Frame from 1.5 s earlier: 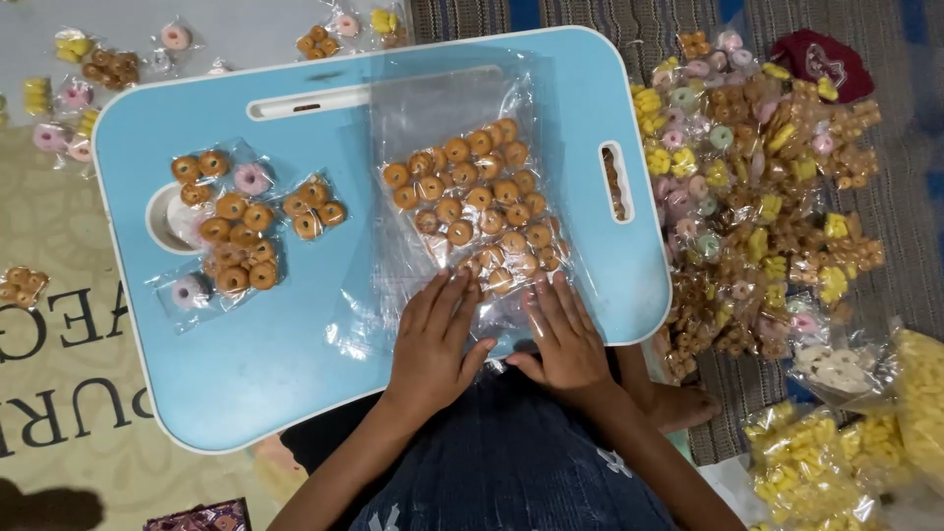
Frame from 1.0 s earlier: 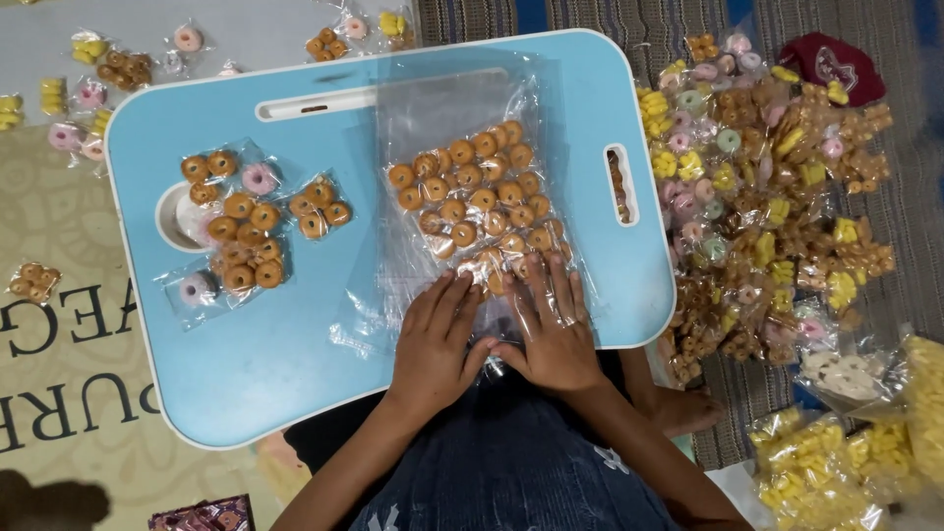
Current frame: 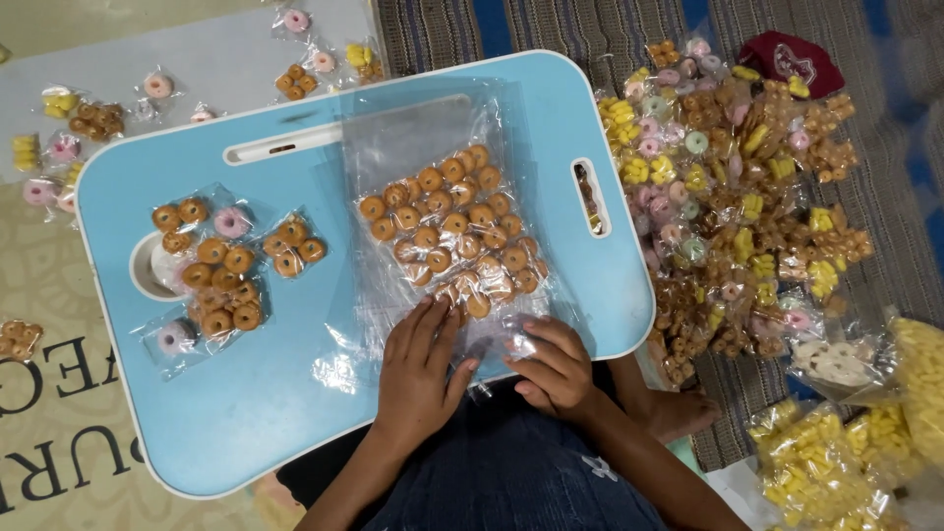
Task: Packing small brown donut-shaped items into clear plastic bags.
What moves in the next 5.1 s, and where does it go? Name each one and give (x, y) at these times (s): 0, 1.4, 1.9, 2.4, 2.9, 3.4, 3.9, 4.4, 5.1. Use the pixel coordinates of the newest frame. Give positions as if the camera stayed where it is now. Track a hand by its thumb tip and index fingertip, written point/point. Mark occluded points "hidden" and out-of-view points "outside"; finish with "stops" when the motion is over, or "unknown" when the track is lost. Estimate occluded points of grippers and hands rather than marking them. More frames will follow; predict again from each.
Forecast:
clear bag filled with brown donuts: (454, 239) (457, 233) (457, 233) (457, 233) (433, 247) (415, 262) (430, 263) (429, 264) (441, 263)
small packet of four brown donuts: hidden hidden hidden (897, 234) (592, 311) hidden hidden hidden hidden
left hand: (478, 359)/(454, 309) (440, 360)/(430, 317) (446, 359)/(436, 311) (464, 374)/(463, 331) (481, 365)/(473, 349) (438, 376)/(429, 378) (429, 379)/(425, 375) (427, 364)/(422, 347) (421, 375)/(429, 379)
right hand: (513, 388)/(506, 359) (698, 265)/(698, 257) (699, 225)/(723, 174) (913, 233)/(902, 214) (602, 322)/(604, 297) (673, 278)/(720, 242) (473, 365)/(468, 298) (479, 355)/(468, 292) (556, 331)/(541, 330)

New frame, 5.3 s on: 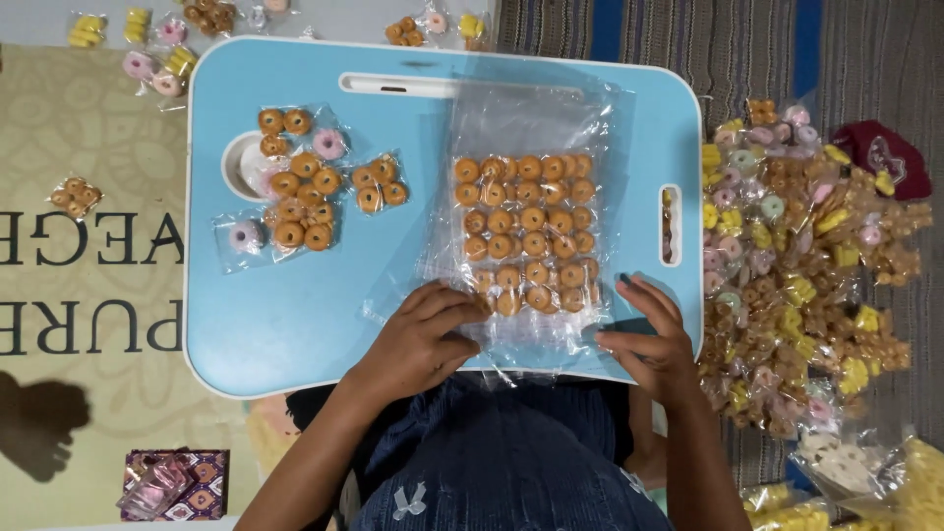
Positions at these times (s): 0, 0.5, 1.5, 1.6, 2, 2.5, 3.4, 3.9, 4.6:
left hand: (475, 340)/(476, 348) (471, 338)/(454, 343) (468, 290)/(463, 298) (469, 289)/(463, 299) (474, 292)/(465, 302) (464, 282)/(467, 290) (469, 288)/(458, 251) (557, 307)/(572, 289) (462, 273)/(488, 232)
right hand: (602, 340)/(593, 338) (596, 346)/(597, 347) (608, 290)/(599, 302) (611, 291)/(601, 302) (620, 294)/(604, 301) (609, 287)/(604, 292) (606, 276)/(605, 294) (602, 277)/(597, 291) (653, 237)/(631, 237)

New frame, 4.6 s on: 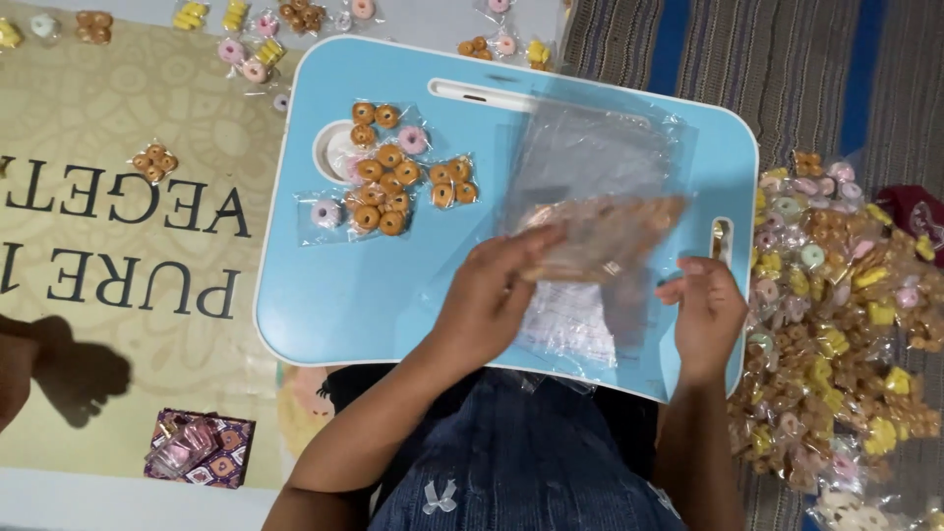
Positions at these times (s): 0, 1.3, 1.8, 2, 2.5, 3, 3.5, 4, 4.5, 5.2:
clear bag filled with brown donuts: (597, 239) (183, 248) (160, 263) (169, 262) (237, 181) (357, 156) (362, 159) (364, 154) (378, 159) (376, 151)
wrapped lavender donut candy: (326, 214) (326, 214) (324, 275) (320, 299) stops
left hand: (528, 270)/(561, 233) (176, 315)/(170, 294) (166, 320)/(155, 305) (173, 314)/(158, 303) (230, 244)/(237, 218) (358, 203)/(359, 188) (347, 218)/(355, 204) (334, 214)/(332, 221) (261, 197)/(159, 172) (291, 173)/(286, 155)
right hand: (699, 265)/(677, 263) (390, 193)/(379, 146) (354, 312)/(345, 301) (397, 281)/(375, 280) (434, 236)/(408, 205) (413, 214)/(408, 155) (407, 266)/(397, 172) (440, 231)/(392, 199) (437, 256)/(404, 203) (451, 152)/(464, 106)

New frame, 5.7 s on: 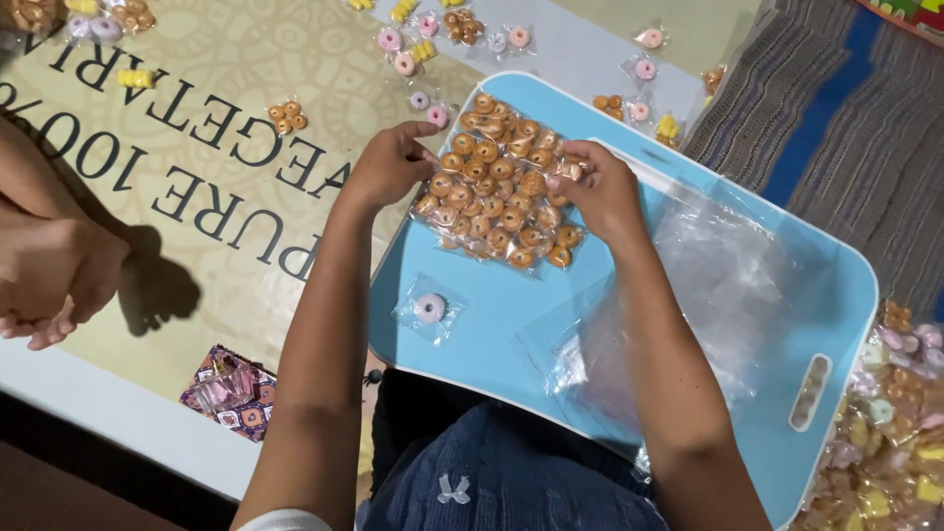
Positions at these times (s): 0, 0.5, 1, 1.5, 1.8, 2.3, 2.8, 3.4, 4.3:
stack of empty clear plastic bags: (690, 317) (683, 339) (684, 330) (685, 335) (675, 331) (671, 327) (671, 327) (671, 327) (645, 330)
left hand: (429, 169)/(434, 132) (390, 171)/(380, 144) (608, 363)/(607, 310) (602, 361)/(599, 304) (607, 369)/(598, 302) (606, 370)/(598, 303) (607, 371)/(597, 304) (607, 368)/(596, 304) (607, 402)/(596, 339)
right hand: (544, 186)/(561, 150) (686, 269)/(727, 226) (640, 348)/(675, 311) (600, 395)/(622, 350) (632, 367)/(666, 326) (630, 363)/(663, 324) (630, 362)/(664, 323) (631, 360)/(664, 323) (616, 365)/(639, 320)

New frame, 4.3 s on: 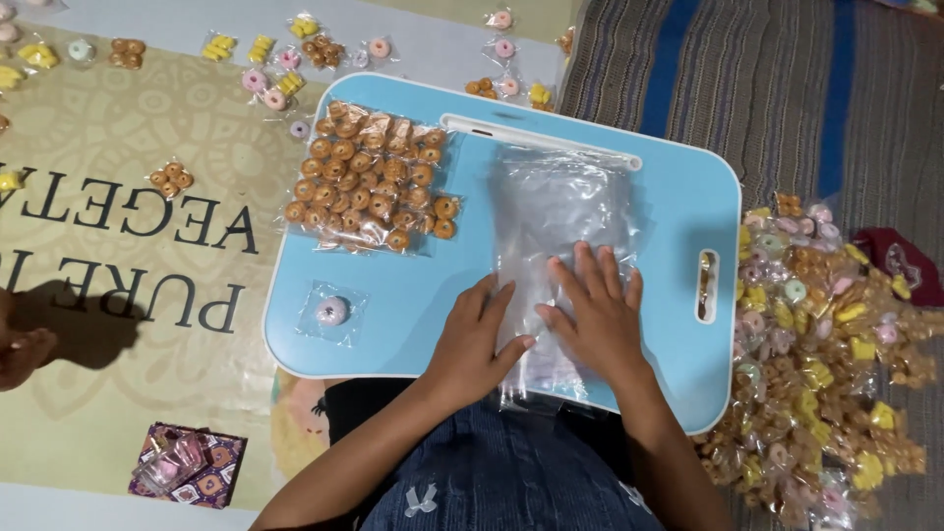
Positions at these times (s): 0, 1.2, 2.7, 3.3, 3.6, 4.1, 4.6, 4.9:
left hand: (529, 337)/(510, 285) (611, 143)/(602, 114) (604, 144)/(579, 164) (604, 139)/(580, 162) (606, 139)/(583, 162) (603, 123)/(581, 141) (594, 291)/(594, 256) (572, 311)/(569, 263)
right hand: (543, 309)/(554, 264) (574, 259)/(581, 221) (599, 190)/(591, 204) (598, 191)/(591, 203) (595, 188)/(590, 192) (532, 305)/(556, 258) (594, 277)/(572, 270) (647, 322)/(641, 307)

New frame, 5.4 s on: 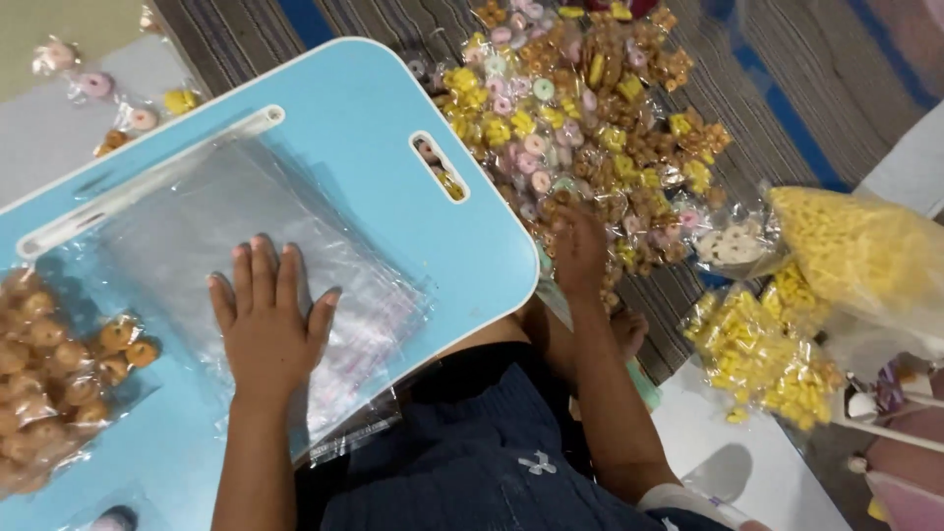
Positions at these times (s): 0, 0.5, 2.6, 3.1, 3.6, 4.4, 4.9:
small packet of four brown donuts: hidden hidden (339, 337) (339, 337) (339, 337) (375, 283) (350, 299)
left hand: (341, 295)/(289, 247) (323, 313)/(290, 268) unknown
right hand: (557, 225)/(557, 210) (613, 206)/(613, 205) unknown

